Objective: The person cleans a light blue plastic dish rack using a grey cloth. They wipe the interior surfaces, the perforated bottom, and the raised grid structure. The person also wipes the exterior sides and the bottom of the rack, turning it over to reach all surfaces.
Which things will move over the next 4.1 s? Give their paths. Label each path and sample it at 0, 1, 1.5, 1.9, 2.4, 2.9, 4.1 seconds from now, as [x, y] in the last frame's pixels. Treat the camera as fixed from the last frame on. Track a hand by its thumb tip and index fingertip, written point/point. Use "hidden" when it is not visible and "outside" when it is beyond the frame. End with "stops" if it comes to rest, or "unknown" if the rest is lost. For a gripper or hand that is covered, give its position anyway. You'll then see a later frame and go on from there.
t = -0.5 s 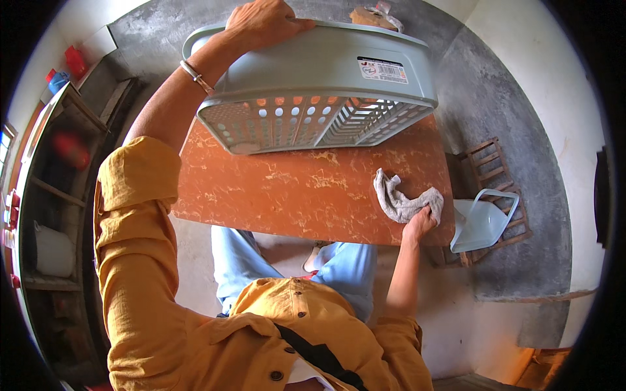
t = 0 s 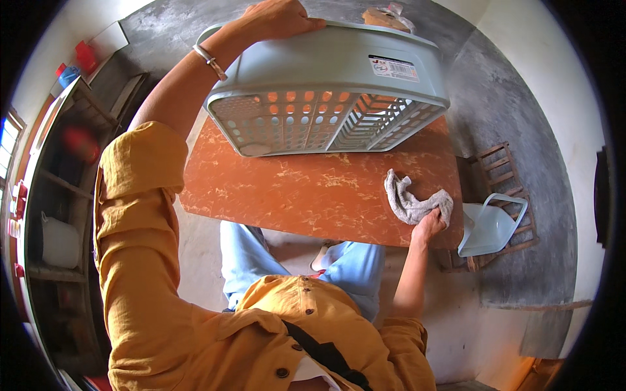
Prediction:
light blue plastic dish rack: [325, 90] [321, 88] [337, 81] [330, 88] [325, 86] [336, 84] [339, 82]
grey cloth: [415, 203] [406, 153] [307, 109] [422, 122] [375, 107] [283, 117] [438, 107]
left hand: [321, 27]/[298, 30] [274, 30]/[247, 40] [279, 30]/[255, 36] [279, 28]/[252, 38] [286, 28]/[255, 37] [288, 29]/[260, 35] [284, 29]/[249, 43]
right hand: [439, 204]/[441, 196] [385, 145]/[413, 139] [286, 118]/[294, 93] [407, 110]/[417, 98] [348, 106]/[366, 87] [263, 127]/[264, 102] [440, 96]/[441, 84]

